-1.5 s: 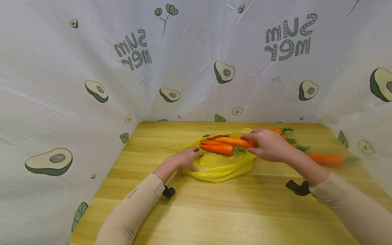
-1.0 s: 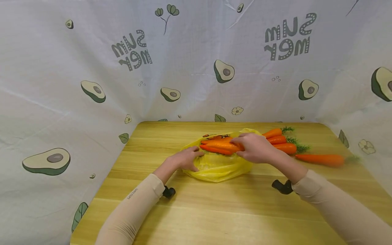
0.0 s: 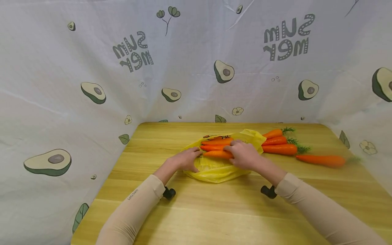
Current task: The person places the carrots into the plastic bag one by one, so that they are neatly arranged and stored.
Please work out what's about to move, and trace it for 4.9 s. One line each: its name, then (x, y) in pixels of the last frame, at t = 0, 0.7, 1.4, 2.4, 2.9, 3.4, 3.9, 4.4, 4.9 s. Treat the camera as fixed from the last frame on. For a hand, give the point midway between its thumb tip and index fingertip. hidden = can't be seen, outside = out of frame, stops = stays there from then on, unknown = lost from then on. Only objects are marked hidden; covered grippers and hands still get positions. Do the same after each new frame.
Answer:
right hand: (233, 157) (230, 156) (231, 155) (232, 156) (231, 156) (237, 151) (256, 143) (275, 140) (285, 142)

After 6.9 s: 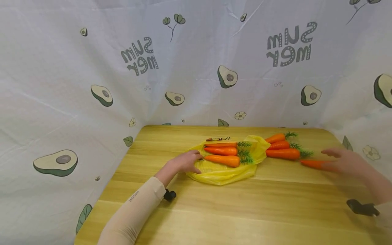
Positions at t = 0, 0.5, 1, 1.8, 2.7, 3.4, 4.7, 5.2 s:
long dark orange carrot: (318, 165) hidden hidden (323, 166) (322, 162) (314, 153) (261, 149) (237, 151)

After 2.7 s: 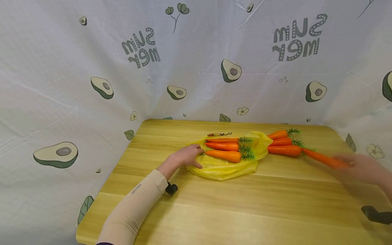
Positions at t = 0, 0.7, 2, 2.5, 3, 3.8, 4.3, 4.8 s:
long dark orange carrot: (325, 160) (317, 151) (264, 146) (240, 148) (228, 153) (221, 160) stops
right hand: (346, 164) (334, 155) (277, 150) (256, 151) (244, 155) (235, 161) stops

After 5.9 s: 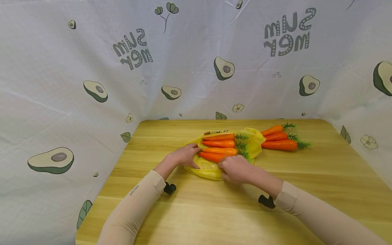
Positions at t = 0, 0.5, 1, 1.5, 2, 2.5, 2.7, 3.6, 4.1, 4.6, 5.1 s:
long dark orange carrot: (216, 157) (216, 160) (216, 162) (217, 161) (219, 162) (219, 162) (219, 162) (221, 163) stops
right hand: (233, 174) (233, 172) (233, 171) (234, 166) (238, 163) (238, 163) (235, 158) (237, 153) (249, 139) (266, 130) (276, 130)

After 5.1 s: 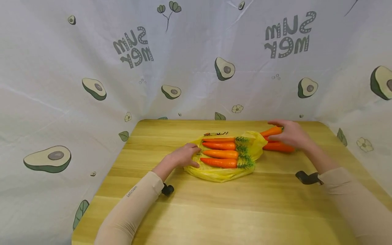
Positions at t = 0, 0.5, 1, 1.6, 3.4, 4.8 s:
dark orange carrot: (279, 147) (279, 147) (279, 147) (280, 146) hidden (270, 135)
right hand: (275, 131) (286, 136) (289, 141) (293, 148) unknown

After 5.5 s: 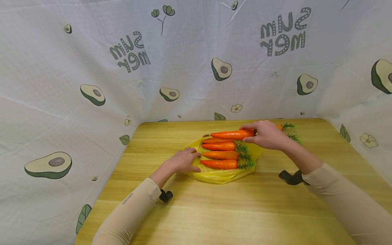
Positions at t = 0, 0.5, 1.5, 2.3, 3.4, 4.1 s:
dark orange carrot: (234, 135) (217, 145) (222, 135) (219, 139) stops
right hand: (249, 136) (232, 145) (238, 133) (235, 135) (241, 133) (268, 125)

